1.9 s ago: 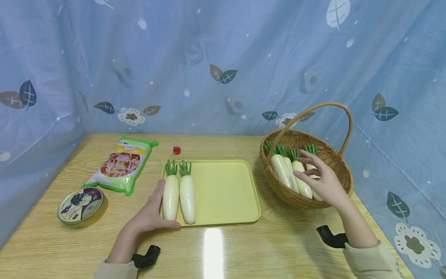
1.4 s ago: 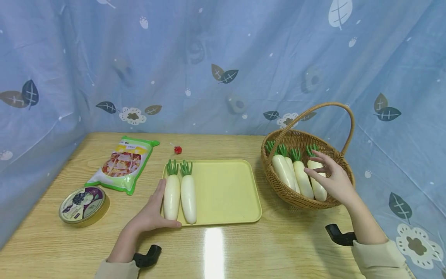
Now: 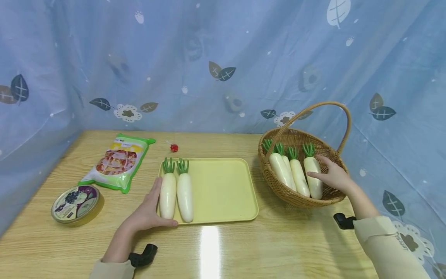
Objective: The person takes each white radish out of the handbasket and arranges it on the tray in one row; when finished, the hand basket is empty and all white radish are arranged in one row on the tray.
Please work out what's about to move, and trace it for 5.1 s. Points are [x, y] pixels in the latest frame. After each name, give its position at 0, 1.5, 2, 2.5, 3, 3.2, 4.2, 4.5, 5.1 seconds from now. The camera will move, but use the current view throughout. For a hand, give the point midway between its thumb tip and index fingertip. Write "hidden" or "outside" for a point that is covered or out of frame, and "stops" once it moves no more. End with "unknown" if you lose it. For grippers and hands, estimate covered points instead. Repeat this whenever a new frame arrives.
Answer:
white radish with green leaves: [314, 174] [315, 174] [317, 171] [327, 167] [327, 168] [326, 170] [319, 174] [314, 179] [303, 190]
right hand: [315, 164] [314, 167] [317, 163] [330, 159] [330, 160] [328, 161] [320, 164] [314, 170] [301, 181]

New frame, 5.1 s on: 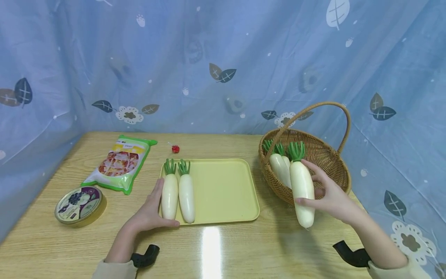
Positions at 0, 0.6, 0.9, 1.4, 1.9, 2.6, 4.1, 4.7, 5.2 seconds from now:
white radish with green leaves: [302, 189] [293, 195] [289, 198] [280, 198] [272, 198] [259, 193] [229, 187] [215, 193] [209, 194]
right hand: [302, 181] [292, 187] [288, 190] [278, 191] [270, 190] [256, 186] [226, 180] [213, 186] [206, 187]

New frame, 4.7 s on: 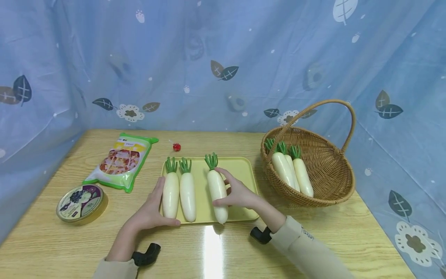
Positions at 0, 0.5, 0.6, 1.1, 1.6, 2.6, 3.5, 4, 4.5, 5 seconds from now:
white radish with green leaves: [217, 192] [210, 193] [209, 193] [203, 191] stops
right hand: [215, 186] [207, 186] [206, 186] [200, 184] [199, 185] [201, 185] [223, 182] [235, 180] [254, 172] [270, 169]

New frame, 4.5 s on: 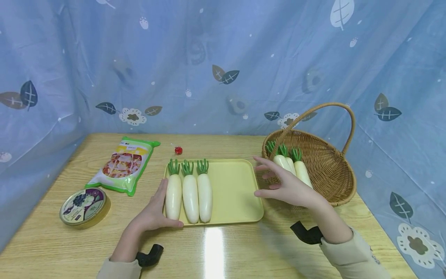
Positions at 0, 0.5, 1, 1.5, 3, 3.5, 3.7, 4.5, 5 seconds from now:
white radish with green leaves: [282, 164] [282, 164] [282, 164] [282, 164] [282, 169] [287, 167] [290, 166] [300, 163] [310, 158]
right hand: [256, 174] [272, 171] [281, 162] [285, 161] [283, 168] [287, 165] [290, 161] [302, 154] [314, 148]

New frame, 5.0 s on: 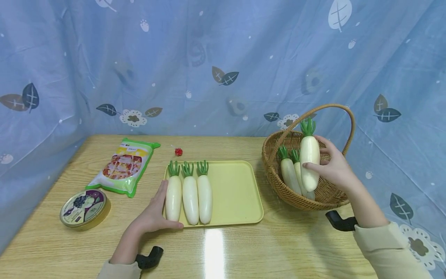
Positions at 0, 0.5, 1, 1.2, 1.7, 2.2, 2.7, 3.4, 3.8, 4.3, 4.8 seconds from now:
white radish with green leaves: [309, 159] [310, 162] [306, 174] [304, 179] [296, 189] [282, 195] [264, 193] [247, 185] [234, 188] [225, 190] [221, 192]
right hand: [313, 149] [313, 152] [308, 163] [306, 169] [297, 179] [282, 185] [263, 184] [247, 178] [234, 180] [223, 182] [219, 184]

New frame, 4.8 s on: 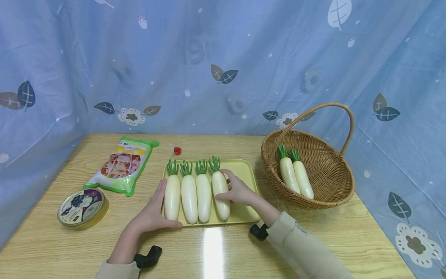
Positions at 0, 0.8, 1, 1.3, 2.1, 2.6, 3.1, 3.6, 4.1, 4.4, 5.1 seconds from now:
right hand: [218, 183] [217, 183] [217, 183] [218, 183] [220, 180] [228, 180] [243, 177] [260, 173] [288, 158] [298, 153] [299, 158]

